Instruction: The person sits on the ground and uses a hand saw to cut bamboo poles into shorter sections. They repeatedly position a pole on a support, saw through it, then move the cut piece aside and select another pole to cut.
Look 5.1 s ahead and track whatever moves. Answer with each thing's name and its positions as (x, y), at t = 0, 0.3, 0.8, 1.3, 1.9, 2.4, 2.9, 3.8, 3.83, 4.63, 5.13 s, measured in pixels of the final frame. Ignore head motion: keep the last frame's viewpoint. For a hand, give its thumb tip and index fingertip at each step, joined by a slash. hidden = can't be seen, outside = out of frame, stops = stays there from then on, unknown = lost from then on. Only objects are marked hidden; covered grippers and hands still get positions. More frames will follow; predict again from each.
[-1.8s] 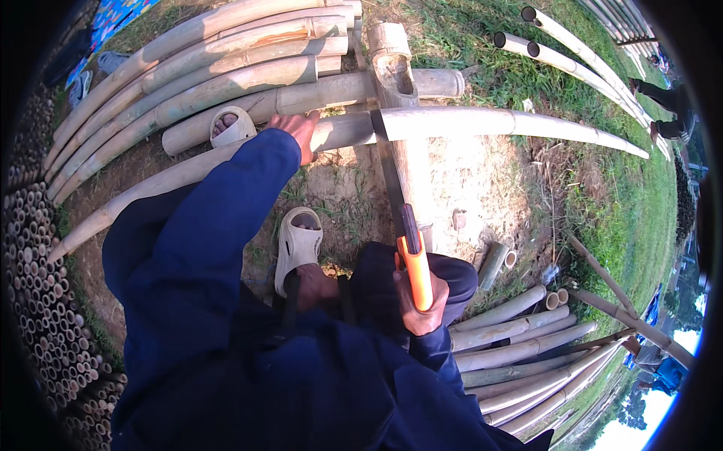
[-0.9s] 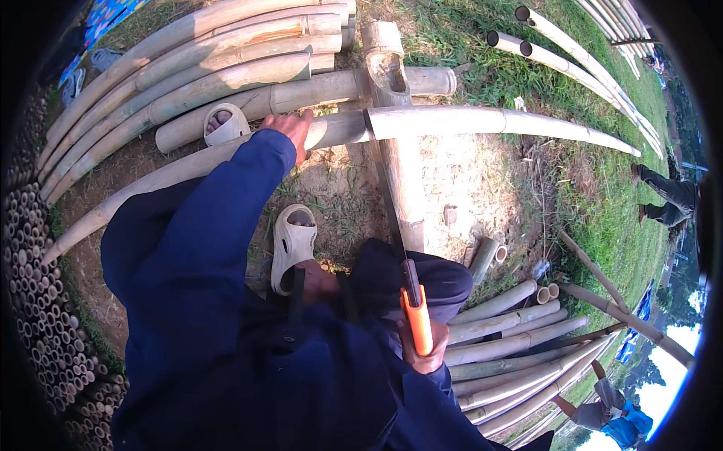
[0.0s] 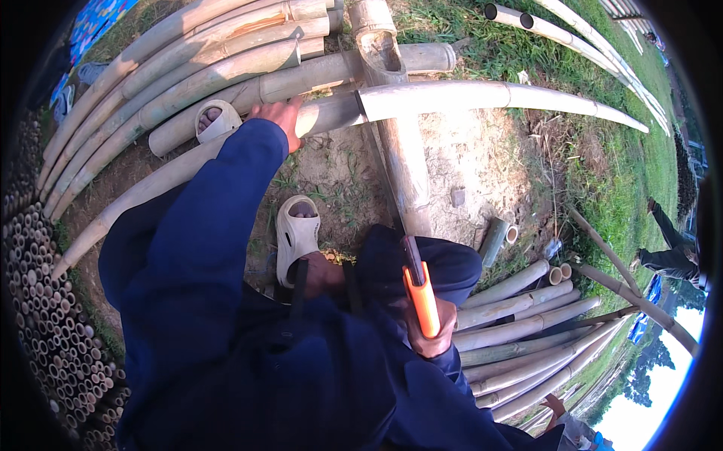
hand saw with orange handle: (409, 242) (403, 237) (410, 241) (397, 185) (408, 226) (416, 269) (406, 217) (408, 199) (409, 197) (410, 196) (401, 173)
left hand: (295, 140)/(292, 102) (293, 141)/(290, 105) (297, 147)/(296, 106) (302, 141)/(297, 104) (295, 139)/(293, 104) (296, 141)/(294, 105) (300, 139)/(295, 102) (312, 144)/(307, 105) (310, 142)/(306, 103) (304, 139)/(304, 100) (306, 137)/(303, 99)
right hand: (404, 292)/(405, 284) (396, 290)/(400, 270) (402, 289)/(405, 276) (390, 249)/(392, 236) (401, 282)/(405, 272) (409, 317)/(414, 301) (401, 283)/(402, 267) (396, 265)/(405, 259) (397, 264)/(405, 259) (410, 269)/(413, 267) (399, 245)/(405, 246)

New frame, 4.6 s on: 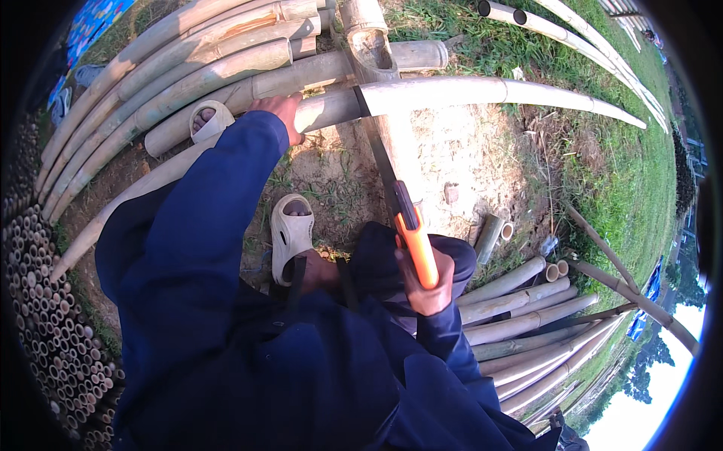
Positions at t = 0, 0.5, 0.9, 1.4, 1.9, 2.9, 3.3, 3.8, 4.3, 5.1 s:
hand saw with orange handle: (401, 192) (391, 169) (390, 170) (398, 201) (417, 255) (389, 174) (388, 167) (382, 162) (402, 214) (384, 172)
right hand: (402, 265)/(405, 263) (391, 241)/(397, 242) (389, 242)/(395, 244) (397, 263)/(401, 260) (413, 302)/(413, 289) (388, 245)/(392, 243) (387, 241)/(392, 238) (381, 235)/(384, 229) (398, 268)/(401, 258) (379, 229)/(386, 223)

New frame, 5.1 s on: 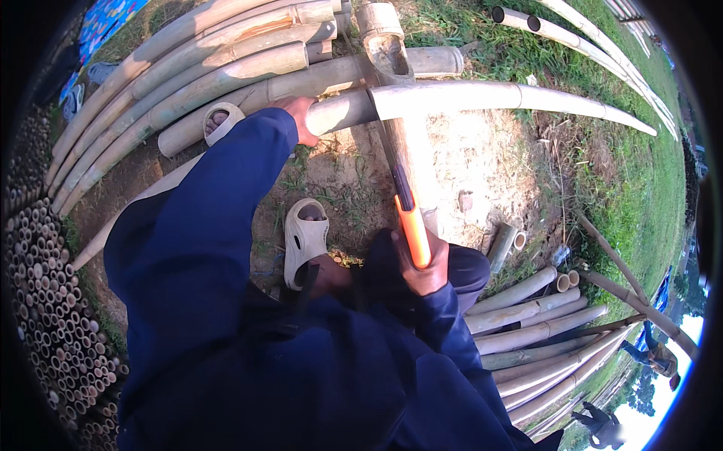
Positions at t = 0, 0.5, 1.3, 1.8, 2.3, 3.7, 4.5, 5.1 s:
hand saw with orange handle: (401, 180) (422, 239) (408, 194) (408, 198) (413, 232) (416, 239) (403, 219) (390, 170)
thin bamboo strip: hidden hidden (247, 102) (175, 140) (180, 131) stops
left hand: (312, 138)/(316, 111) (315, 145)/(316, 111) (327, 99)/(317, 102) (301, 67)/(288, 66) (325, 133)/(319, 101) (324, 135)/(318, 99) stops
right hand: (394, 237)/(401, 231) (415, 290)/(418, 285) (406, 253)/(411, 244) (405, 259)/(410, 251) (408, 291)/(412, 281) (407, 280)/(411, 264) (395, 260)/(401, 253) (388, 229)/(394, 231)

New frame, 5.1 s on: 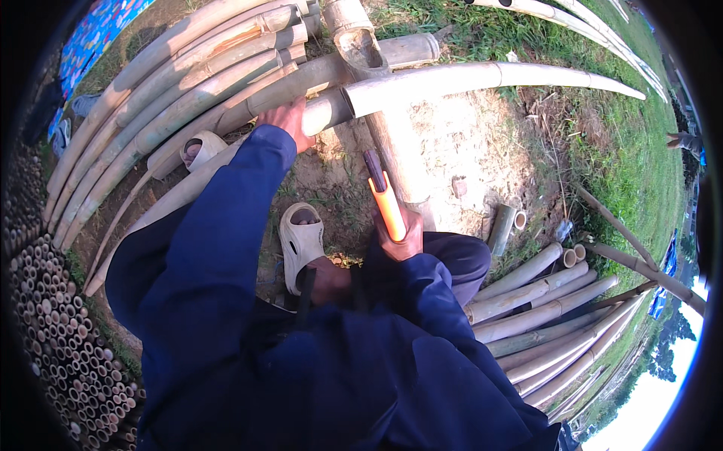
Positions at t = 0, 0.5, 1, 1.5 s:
hand saw with orange handle: (373, 163) (370, 162) (498, 217) (496, 246)
long pale bamboo pole: (320, 113) (309, 112) (288, 115) (270, 119)
left hand: (309, 140)/(298, 101) (299, 138)/(289, 100) (293, 130)/(282, 100) (282, 109)/(267, 73)
right hand: (380, 222)/(386, 224) (373, 216)/(381, 215) (471, 303)/(478, 293) (467, 277)/(479, 271)

